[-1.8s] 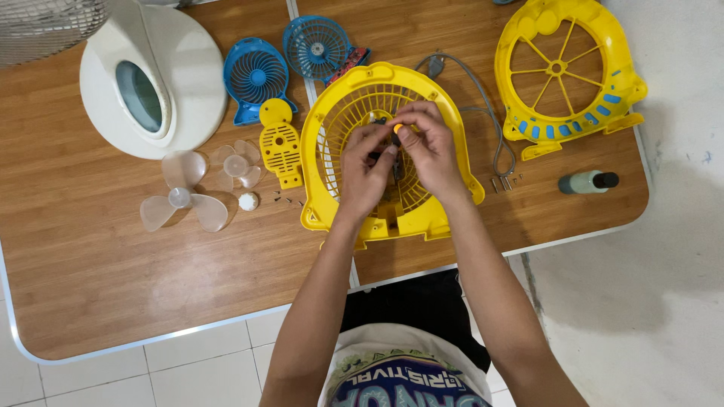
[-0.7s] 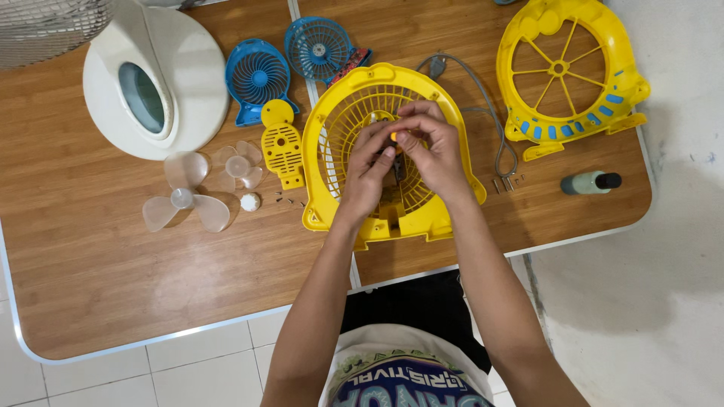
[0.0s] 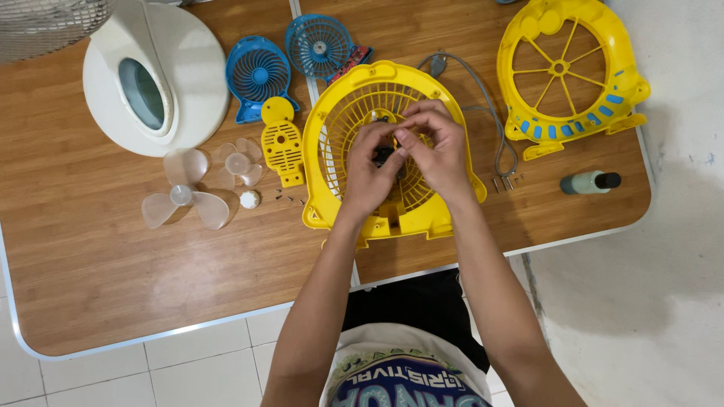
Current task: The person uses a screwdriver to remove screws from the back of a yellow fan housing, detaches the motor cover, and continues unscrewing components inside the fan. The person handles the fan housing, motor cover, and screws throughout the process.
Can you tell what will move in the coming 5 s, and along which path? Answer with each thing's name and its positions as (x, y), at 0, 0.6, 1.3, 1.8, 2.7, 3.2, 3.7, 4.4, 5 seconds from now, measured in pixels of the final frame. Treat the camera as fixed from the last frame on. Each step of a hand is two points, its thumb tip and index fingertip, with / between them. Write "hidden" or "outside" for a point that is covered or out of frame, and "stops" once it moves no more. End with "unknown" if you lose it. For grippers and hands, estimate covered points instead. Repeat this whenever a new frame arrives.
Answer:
right hand: (398, 132)/(401, 127) (394, 130)/(391, 125) (399, 127)/(389, 128) (391, 142)/(398, 130) (393, 143)/(399, 131) (387, 148)/(390, 128) (396, 138)/(389, 127) stops

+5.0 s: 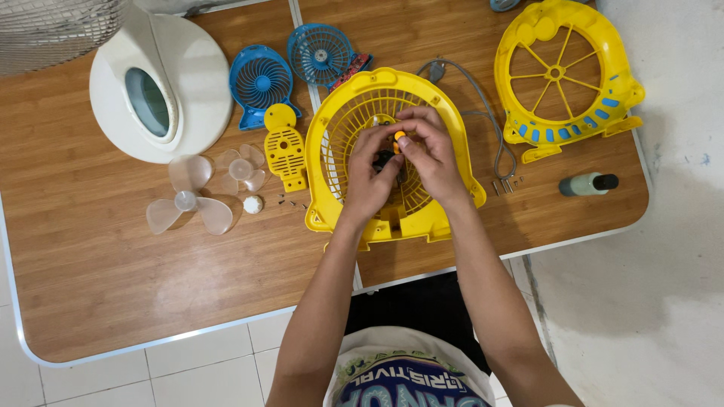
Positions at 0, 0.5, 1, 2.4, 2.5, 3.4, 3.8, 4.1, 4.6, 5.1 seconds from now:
orange and black screwdriver: (398, 140) (395, 143) (399, 143) (399, 144) (398, 141) (395, 136) (377, 131) stops
left hand: (399, 161)/(397, 131) (399, 154)/(390, 136) (394, 158)/(393, 137) (398, 156)/(394, 140) (400, 154)/(392, 135) (399, 152)/(396, 133) (389, 142)/(380, 131) stops
right hand: (400, 141)/(393, 134) (389, 152)/(397, 133) (390, 153)/(399, 128) (388, 156)/(403, 133) (392, 153)/(399, 133) (402, 141)/(392, 125) (404, 154)/(402, 140) (402, 160)/(400, 150) (404, 163)/(401, 145) (401, 153)/(402, 145)

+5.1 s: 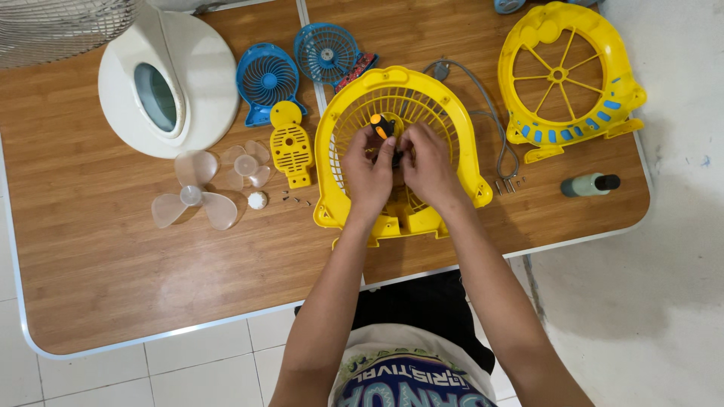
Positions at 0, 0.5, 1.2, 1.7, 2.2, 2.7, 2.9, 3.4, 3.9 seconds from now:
orange and black screwdriver: (381, 127) (381, 128) (401, 126) (524, 157) (517, 165) (489, 158) (462, 145) (407, 135) hidden
small metal screw: hidden (414, 139) (453, 134) hidden hidden hidden hidden hidden hidden
left hand: (392, 138)/(384, 128) (392, 139)/(384, 131) (412, 142)/(406, 136) (526, 179)/(513, 166) (524, 182)/(512, 169) (498, 172)/(492, 167) (470, 158)/(466, 142) (408, 140)/(409, 125) (386, 156)/(387, 153)
right hand: (407, 151)/(408, 144) (409, 142)/(408, 133) (452, 146)/(451, 126) (518, 172)/(520, 169) (513, 194)/(517, 188) (524, 182)/(529, 178) (509, 168)/(513, 160) (434, 164)/(434, 143) (421, 165)/(415, 150)

